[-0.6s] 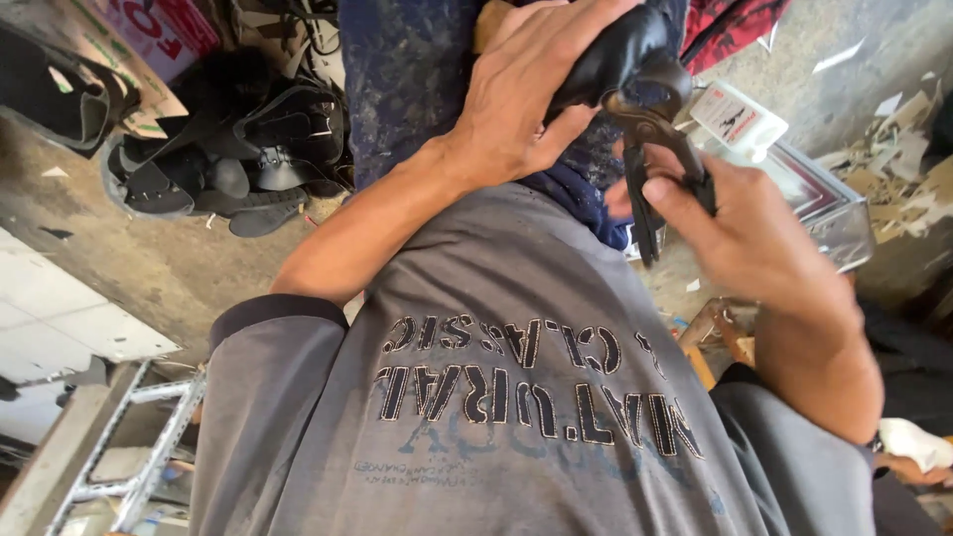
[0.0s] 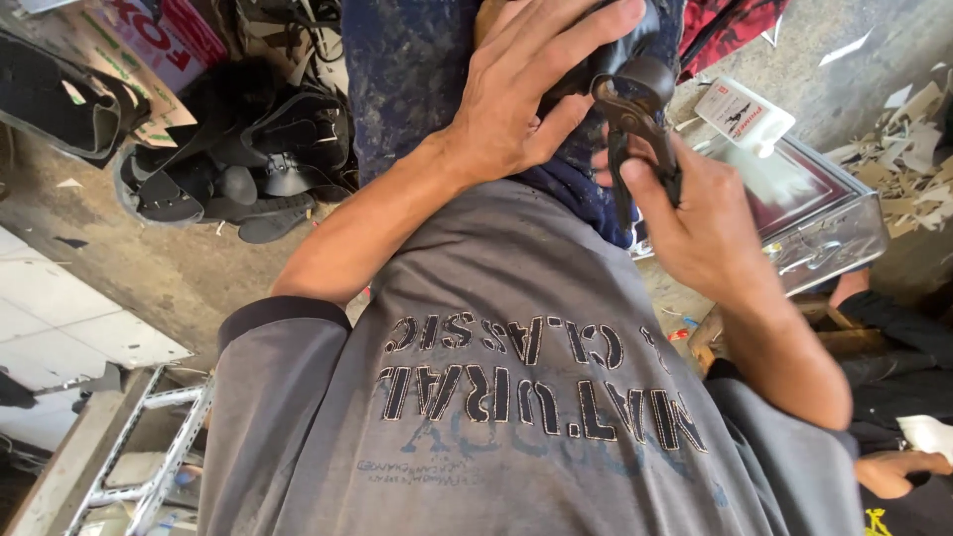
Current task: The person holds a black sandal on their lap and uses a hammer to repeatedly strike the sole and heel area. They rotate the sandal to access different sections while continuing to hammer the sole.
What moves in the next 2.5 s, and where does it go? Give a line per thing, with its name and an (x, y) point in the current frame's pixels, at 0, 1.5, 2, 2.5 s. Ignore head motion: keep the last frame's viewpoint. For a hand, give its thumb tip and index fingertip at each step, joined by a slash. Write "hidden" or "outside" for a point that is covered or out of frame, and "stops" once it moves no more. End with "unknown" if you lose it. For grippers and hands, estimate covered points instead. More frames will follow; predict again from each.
black leather sandal: (610, 48) (565, 79) (562, 69) (532, 83)
metal cobbler's hammer pliers: (639, 122) (606, 128) (593, 124) (598, 105)
left hand: (579, 106)/(623, 20) (559, 157)/(588, 28) (555, 82)/(560, 23) (534, 51)/(564, 6)
right hand: (631, 160)/(609, 149) (611, 159)/(622, 157) (599, 160)/(610, 152) (611, 144)/(618, 138)

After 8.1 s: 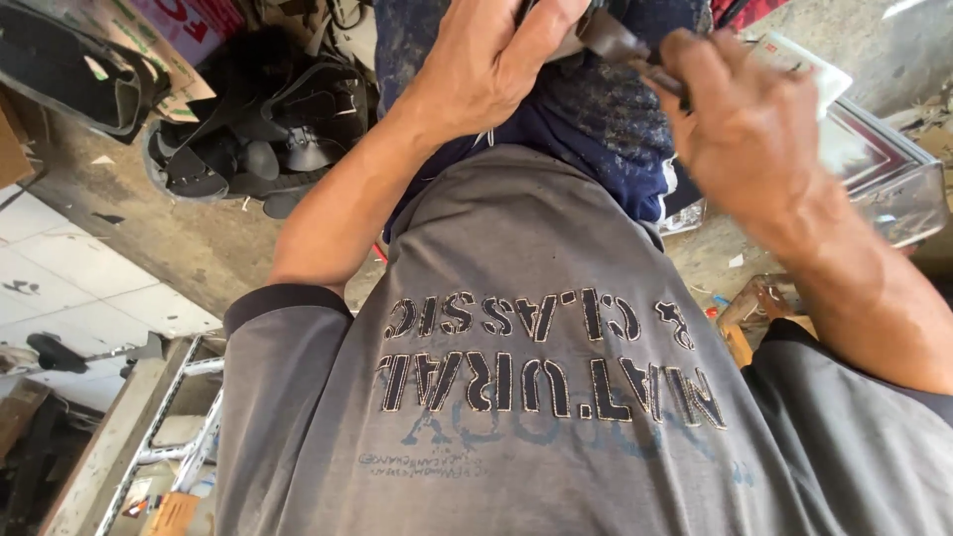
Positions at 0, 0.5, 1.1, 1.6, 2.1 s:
metal cobbler's hammer pliers: (637, 60) (605, 84) (613, 61) (578, 80) (573, 105)
right hand: (660, 60)/(676, 54) (618, 117)/(638, 83) (622, 93)/(622, 71) (583, 108)/(600, 90) (577, 135)/(603, 134)

